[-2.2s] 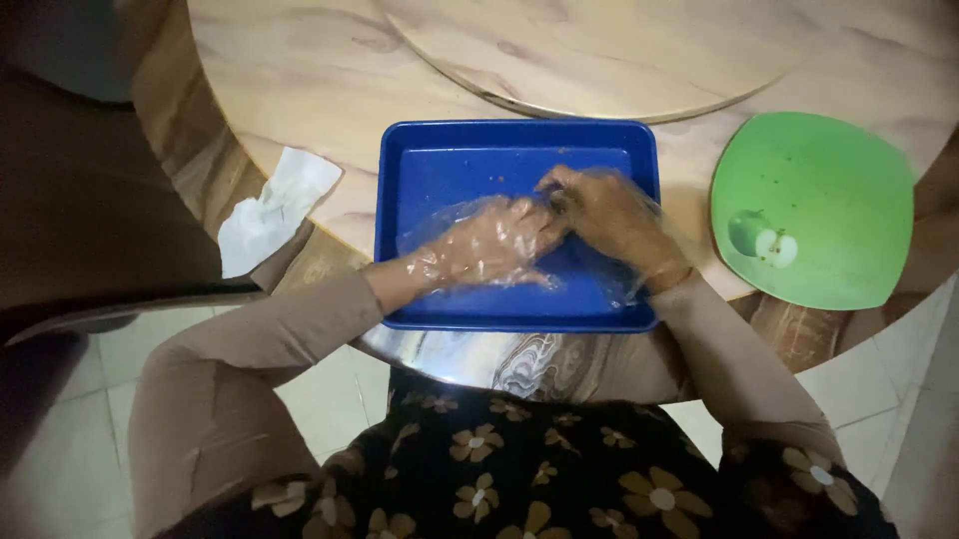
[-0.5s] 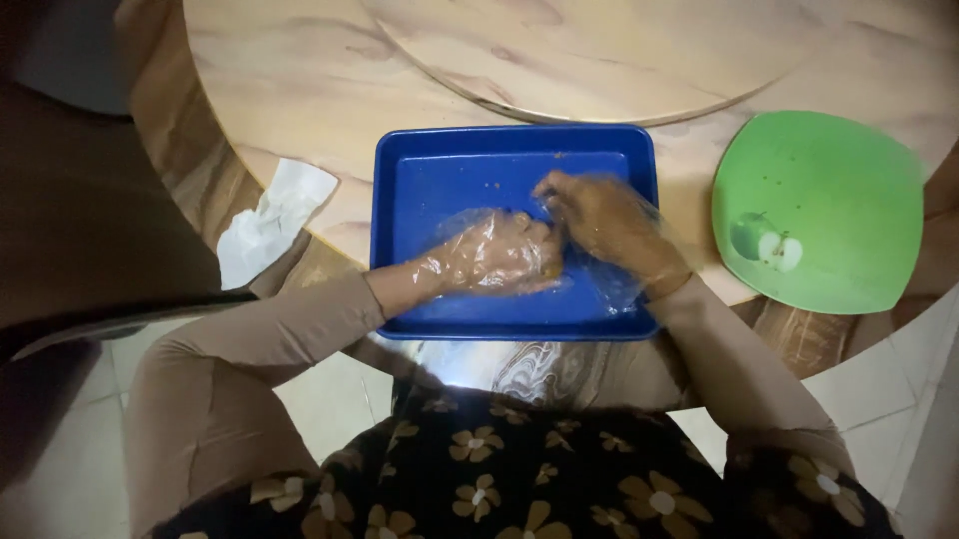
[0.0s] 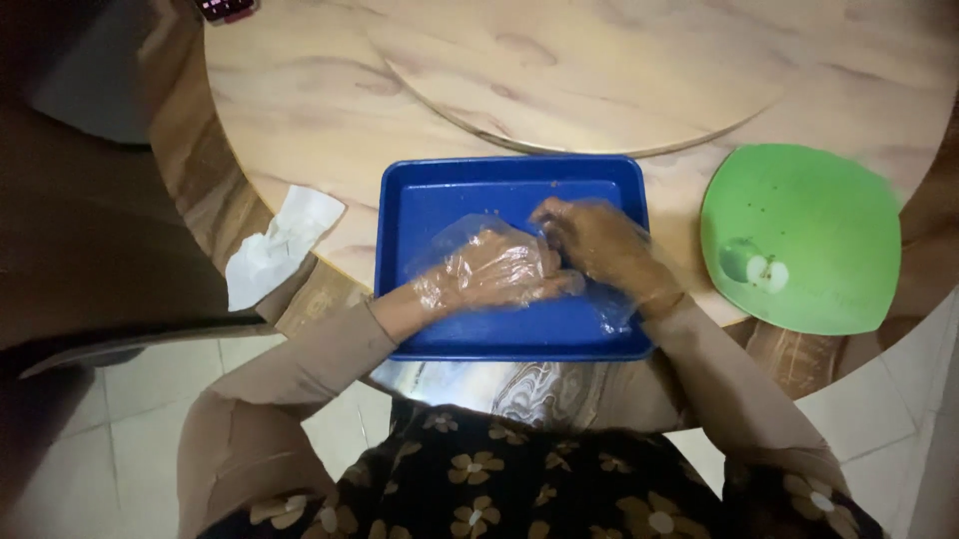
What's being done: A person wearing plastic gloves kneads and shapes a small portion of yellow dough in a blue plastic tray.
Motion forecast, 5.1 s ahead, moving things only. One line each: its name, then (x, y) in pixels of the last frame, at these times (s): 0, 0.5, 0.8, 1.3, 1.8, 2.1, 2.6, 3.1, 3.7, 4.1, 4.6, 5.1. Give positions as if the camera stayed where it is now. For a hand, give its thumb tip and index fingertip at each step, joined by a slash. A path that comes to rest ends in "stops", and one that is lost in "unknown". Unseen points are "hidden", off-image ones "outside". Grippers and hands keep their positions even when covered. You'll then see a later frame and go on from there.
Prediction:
left hand: (548, 286)/(550, 275) (539, 332)/(552, 295) (550, 320)/(559, 275) (568, 288)/(556, 271) (556, 304)/(541, 274) (546, 336)/(560, 297) (550, 289)/(553, 266) (564, 271)/(538, 259) (547, 316)/(536, 272) (522, 325)/(574, 269) (544, 273)/(536, 264) (563, 290)/(531, 274)
right hand: (547, 223)/(539, 225) (544, 227)/(536, 225) (538, 217)/(535, 232) (541, 222)/(538, 229) (542, 230)/(539, 224) (545, 226)/(539, 221) (545, 229)/(541, 220) (543, 224)/(543, 225) (551, 220)/(536, 203) (550, 223)/(538, 213) (549, 224)/(535, 210) (548, 221)/(539, 202)

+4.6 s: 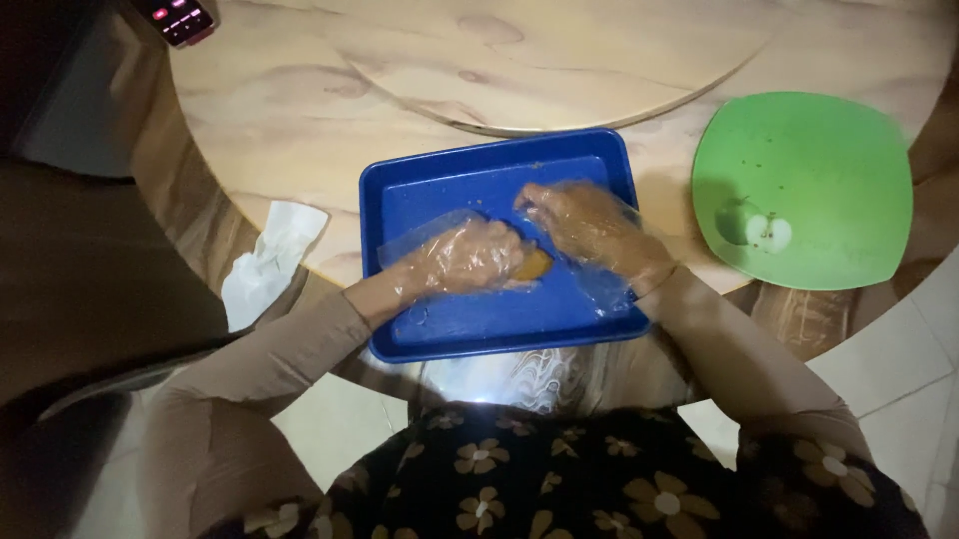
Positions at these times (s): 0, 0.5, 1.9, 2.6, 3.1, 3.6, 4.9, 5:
left hand: (528, 264)/(520, 256) (548, 280)/(516, 266) (538, 282)/(522, 257) (520, 314)/(553, 261) (541, 274)/(526, 255) (533, 281)/(527, 253) (539, 299)/(544, 232) (519, 304)/(523, 227)

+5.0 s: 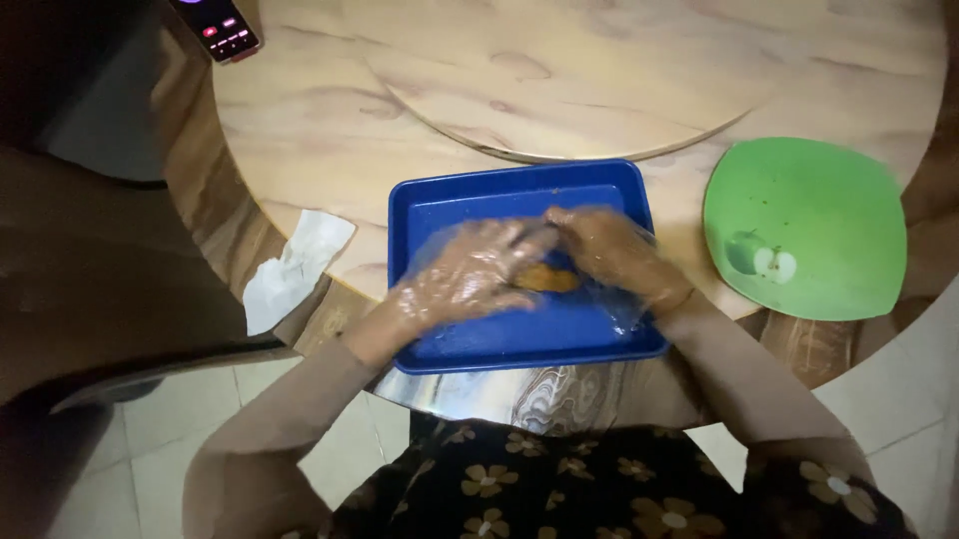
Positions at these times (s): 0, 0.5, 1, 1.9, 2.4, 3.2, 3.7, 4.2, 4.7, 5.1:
yellow dough: (544, 279) (511, 273) (496, 275) (513, 276) (507, 279) (491, 285) (480, 267) (483, 279) (485, 285) (497, 299)
left hand: (544, 317)/(546, 246) (503, 291)/(488, 278) (448, 267)/(431, 191) (493, 292)/(478, 278) (515, 338)/(492, 287) (469, 295)/(452, 244) (399, 251)/(394, 218) (407, 265)/(405, 232) stops
right hand: (543, 237)/(537, 224) (505, 307)/(512, 259) (518, 262)/(529, 277) (526, 316)/(509, 251) (512, 262)/(509, 271) (499, 320)/(474, 260) (480, 270)/(488, 264) (478, 310)/(480, 267) (476, 293)/(469, 265) (510, 329)/(498, 280)

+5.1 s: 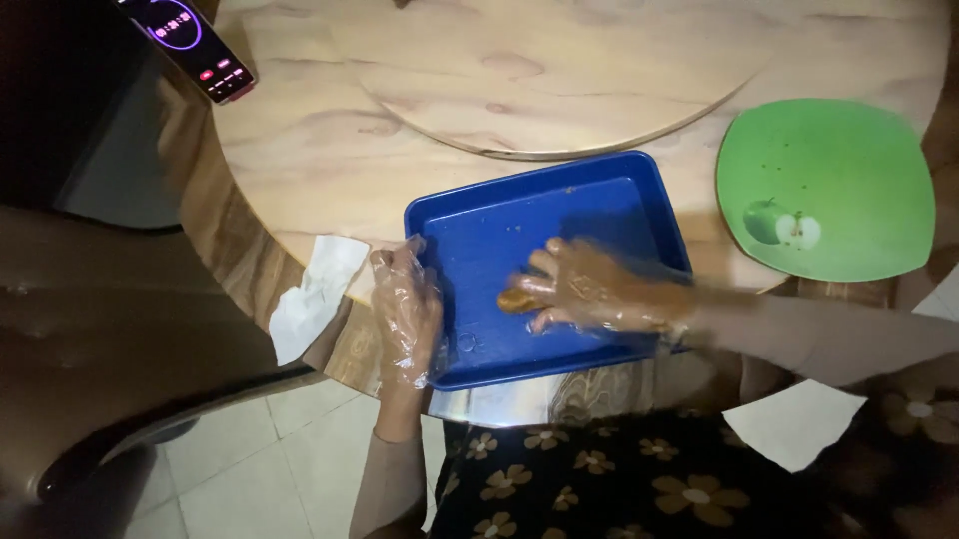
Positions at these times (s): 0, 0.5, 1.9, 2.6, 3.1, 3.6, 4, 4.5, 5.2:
yellow dough: (520, 299) (509, 264) (511, 286) (527, 283) (518, 266) (512, 252) hidden hidden (516, 272)
right hand: (537, 328)/(518, 281) (504, 283)/(502, 253) (480, 289)/(517, 282) (524, 276)/(514, 276) (507, 326)/(513, 276) (489, 281)/(509, 246) (514, 342)/(505, 293) (495, 303)/(517, 289) (523, 293)/(521, 274)

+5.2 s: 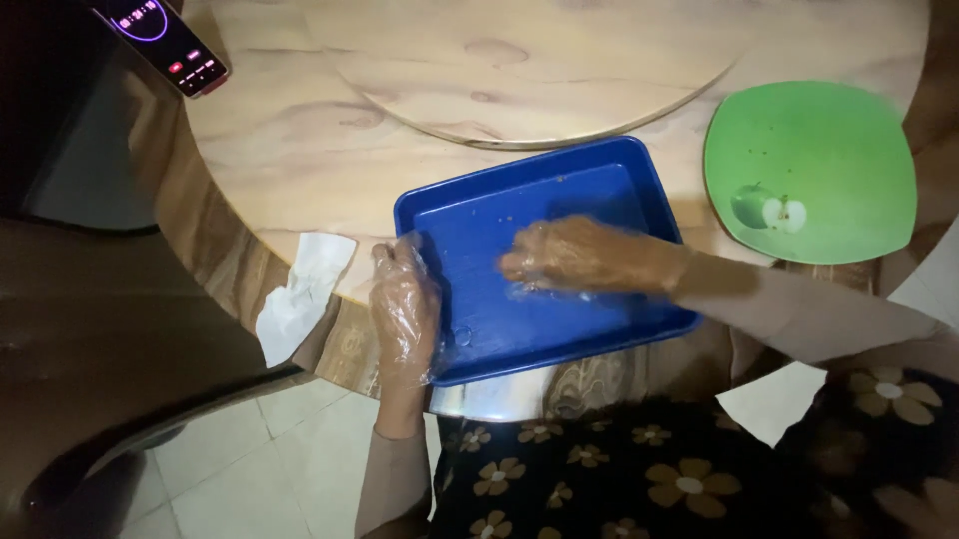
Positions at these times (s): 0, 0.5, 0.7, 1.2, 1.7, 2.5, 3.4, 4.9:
yellow dough: (509, 266) (506, 265) (505, 264) (501, 263) (509, 258) (522, 251) (530, 257) (515, 260)
left hand: (420, 283)/(420, 243) (419, 289)/(417, 243) (424, 290)/(418, 241) (419, 287)/(417, 243) (420, 284)/(419, 244) (516, 310)/(476, 235) (527, 263)/(510, 261) (513, 282)/(497, 242)
right hand: (518, 287)/(515, 268) (511, 324)/(508, 292) (502, 309)/(508, 288) (511, 310)/(497, 261) (514, 330)/(514, 300) (555, 278)/(530, 235) (549, 254)/(547, 255) (543, 268)/(532, 243)

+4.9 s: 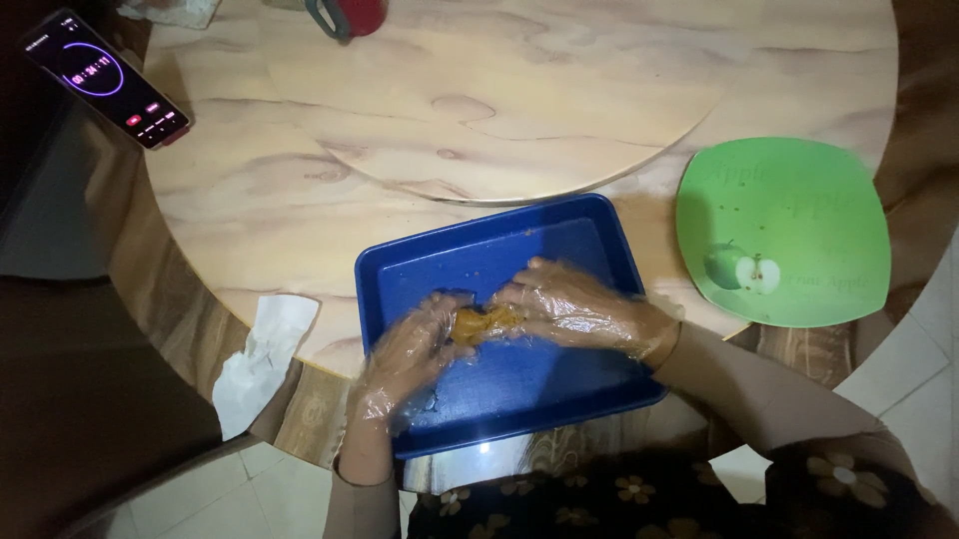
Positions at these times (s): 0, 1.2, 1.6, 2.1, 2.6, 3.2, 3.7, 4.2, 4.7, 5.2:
left hand: (479, 350)/(464, 303) (469, 370)/(457, 319) (464, 368)/(458, 319) (458, 362)/(456, 315) (453, 354)/(455, 319) stops

